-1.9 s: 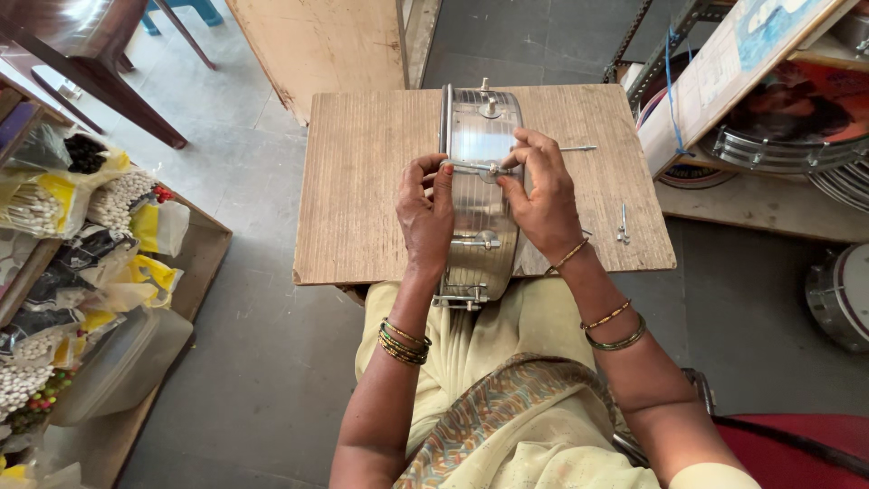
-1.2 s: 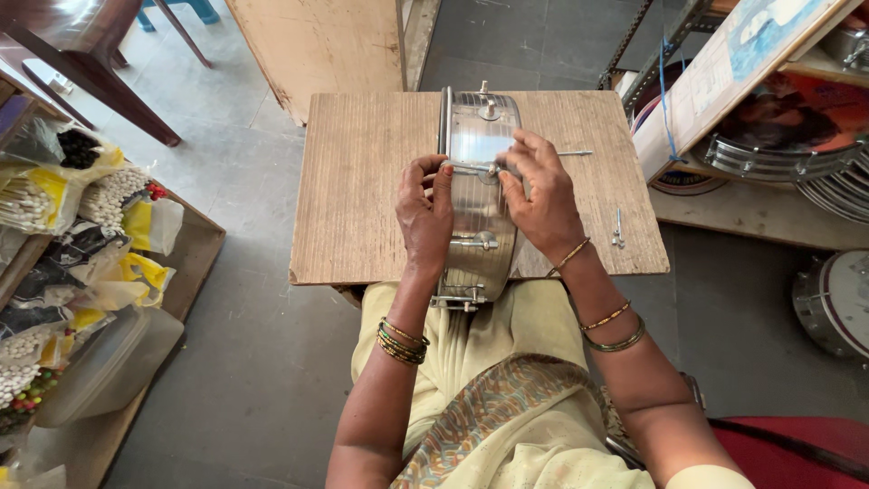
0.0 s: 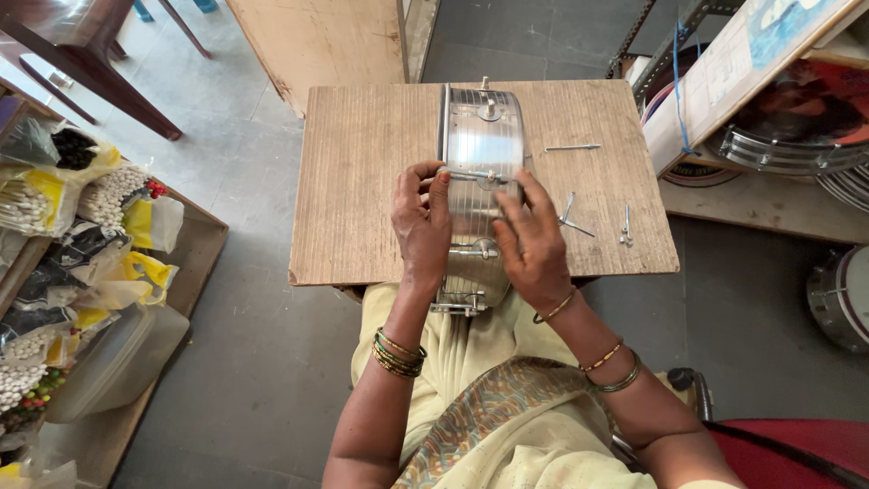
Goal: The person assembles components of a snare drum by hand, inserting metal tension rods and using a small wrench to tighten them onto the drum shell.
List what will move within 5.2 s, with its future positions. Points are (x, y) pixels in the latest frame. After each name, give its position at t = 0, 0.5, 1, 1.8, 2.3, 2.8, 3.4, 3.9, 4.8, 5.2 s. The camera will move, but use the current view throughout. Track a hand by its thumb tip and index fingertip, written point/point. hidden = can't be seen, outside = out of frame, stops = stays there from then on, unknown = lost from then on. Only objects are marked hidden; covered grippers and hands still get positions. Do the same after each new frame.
left hand: (446, 172)/(444, 168) (450, 183)/(436, 171) (441, 178)/(443, 160) (443, 174)/(442, 162) (449, 183)/(447, 163) (459, 175)/(443, 172) (446, 176)/(441, 180) (453, 174)/(445, 178) (424, 174)/(434, 172) (443, 177)/(438, 182)
right hand: (499, 220)/(502, 187) (505, 184)/(505, 170) (509, 189)/(510, 174) (516, 195)/(511, 181) (511, 184)/(514, 171) (507, 186)/(508, 174) (506, 187)/(505, 173) (516, 187)/(516, 174) (503, 187)/(506, 175) (502, 190)/(503, 177)

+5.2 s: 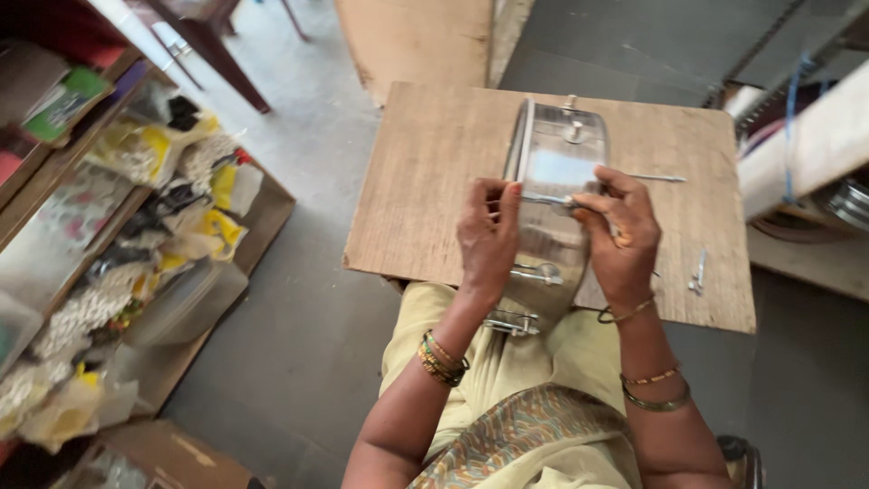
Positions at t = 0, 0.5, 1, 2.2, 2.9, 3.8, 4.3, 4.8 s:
steel snare drum: (554, 215) (556, 212) (551, 215) (544, 226) (546, 233) (543, 230) (549, 225) (550, 226)
left hand: (515, 185)/(509, 189) (518, 182)/(515, 188) (520, 195)/(517, 197) (535, 220)/(505, 198) (518, 215)/(499, 194) (514, 216)/(494, 192) (519, 219)/(498, 190) (519, 221)/(497, 193)
right hand: (574, 209)/(577, 196) (578, 207)/(583, 195) (585, 223)/(588, 214) (587, 220)/(587, 217) (566, 210)/(573, 210) (566, 207)/(569, 205) (575, 218)/(585, 202) (567, 215)/(576, 209)

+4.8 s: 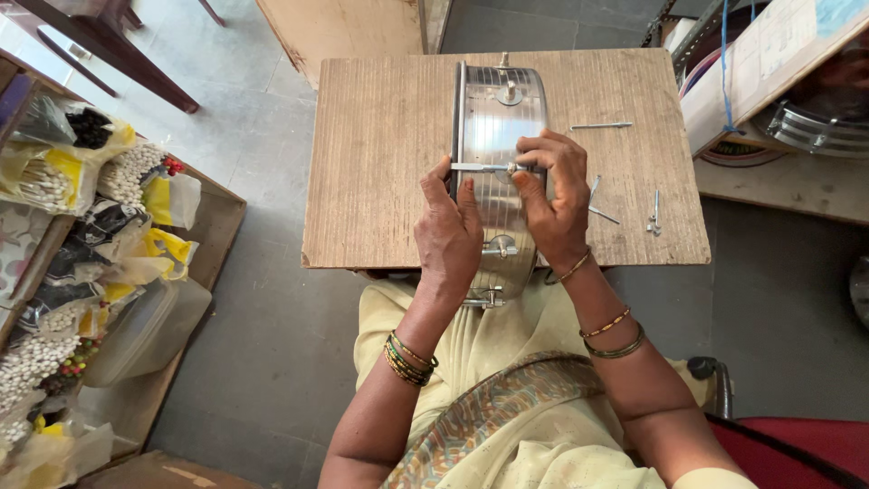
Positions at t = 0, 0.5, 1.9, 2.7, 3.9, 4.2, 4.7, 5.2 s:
steel snare drum: (498, 183) (498, 185) (502, 182) (506, 181) (492, 194) (499, 194) (473, 223) (500, 231)
hooked metal tension rod: (482, 167) (483, 169) (489, 168) (494, 169) (507, 243) stops
left hand: (468, 184)/(442, 159) (469, 185)/(445, 161) (472, 184)/(449, 157) (477, 184)/(454, 158) (475, 130)/(430, 91) (458, 143)/(436, 119) (453, 185)/(440, 169) (467, 255)/(451, 221)
right hand: (513, 169)/(521, 162) (518, 164)/(522, 165) (522, 172)/(528, 166) (524, 172)/(530, 165) (503, 217)/(508, 204) (517, 268)/(521, 244) (519, 270)/(489, 273) (525, 242)/(496, 245)

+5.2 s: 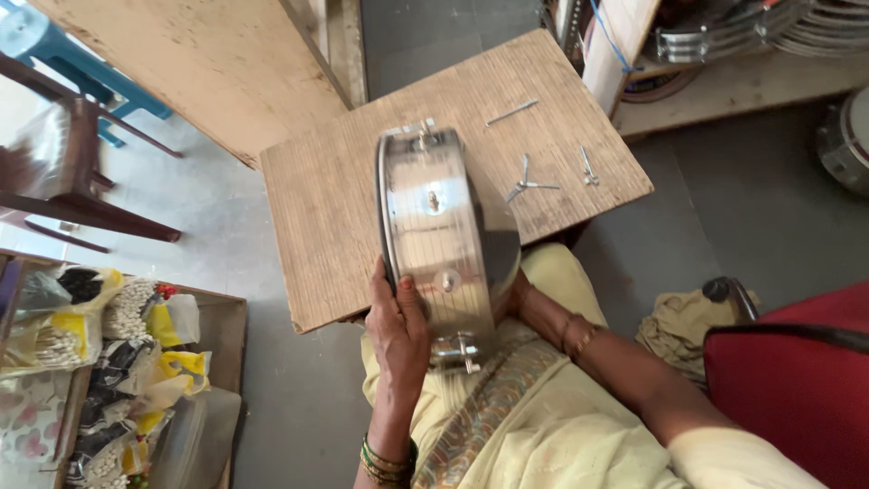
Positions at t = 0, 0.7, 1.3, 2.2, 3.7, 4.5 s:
steel snare drum: (443, 244) (433, 211) (427, 184) (421, 192) (416, 201) (425, 190)
hooked metal tension rod: (543, 186) (543, 186) (548, 182) (548, 187) (368, 175) (394, 169)
left hand: (404, 280)/(384, 254) (403, 257)/(383, 235) (380, 211)/(356, 194) (383, 188)/(360, 170) (396, 194)/(357, 172) (394, 198)/(353, 169)
right hand: (478, 245)/(453, 257) (504, 224)/(490, 234) (557, 196)/(554, 184) (554, 199)/(554, 172) (390, 168)/(354, 143) unknown

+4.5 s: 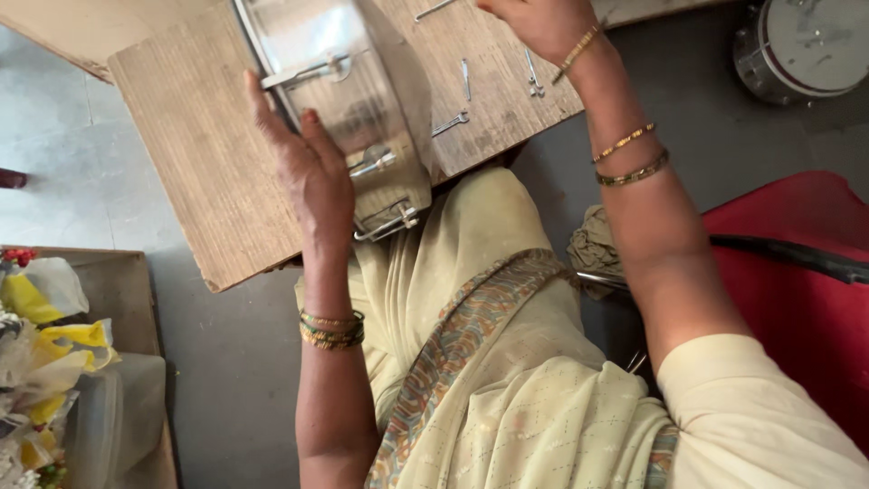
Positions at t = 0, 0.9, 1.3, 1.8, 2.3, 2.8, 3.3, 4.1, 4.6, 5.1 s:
steel snare drum: (346, 102) (353, 83) (346, 91) (343, 101) (338, 113) stops
small metal nut: (535, 91) (540, 82) (492, 48) (369, 57) (366, 60) (370, 58) (367, 58) stops
left hand: (308, 116)/(245, 79) (306, 125)/(260, 93) (311, 125)/(252, 88) stops

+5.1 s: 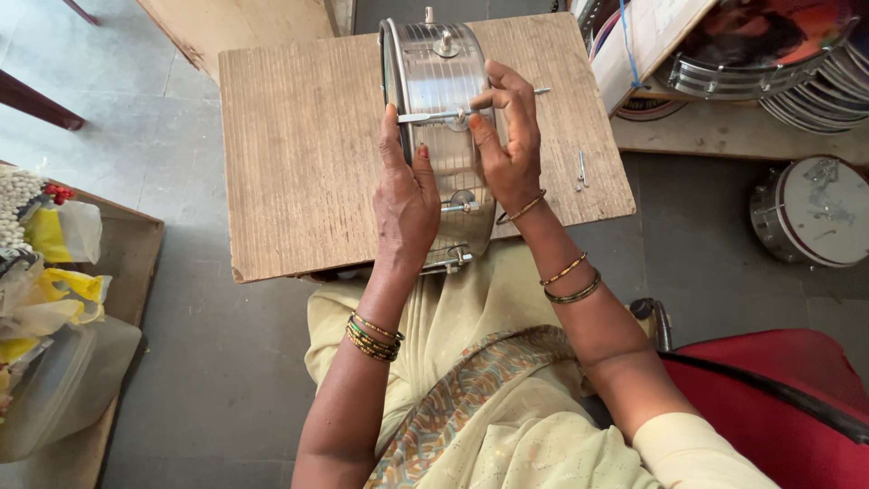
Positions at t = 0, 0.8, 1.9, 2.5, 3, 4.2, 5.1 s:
right hand: (470, 115)/(476, 107) (479, 110)/(474, 103) (473, 104)/(471, 102) (474, 114)/(473, 104) (468, 111)/(470, 104) (459, 111)/(465, 96) (465, 132)/(469, 109)

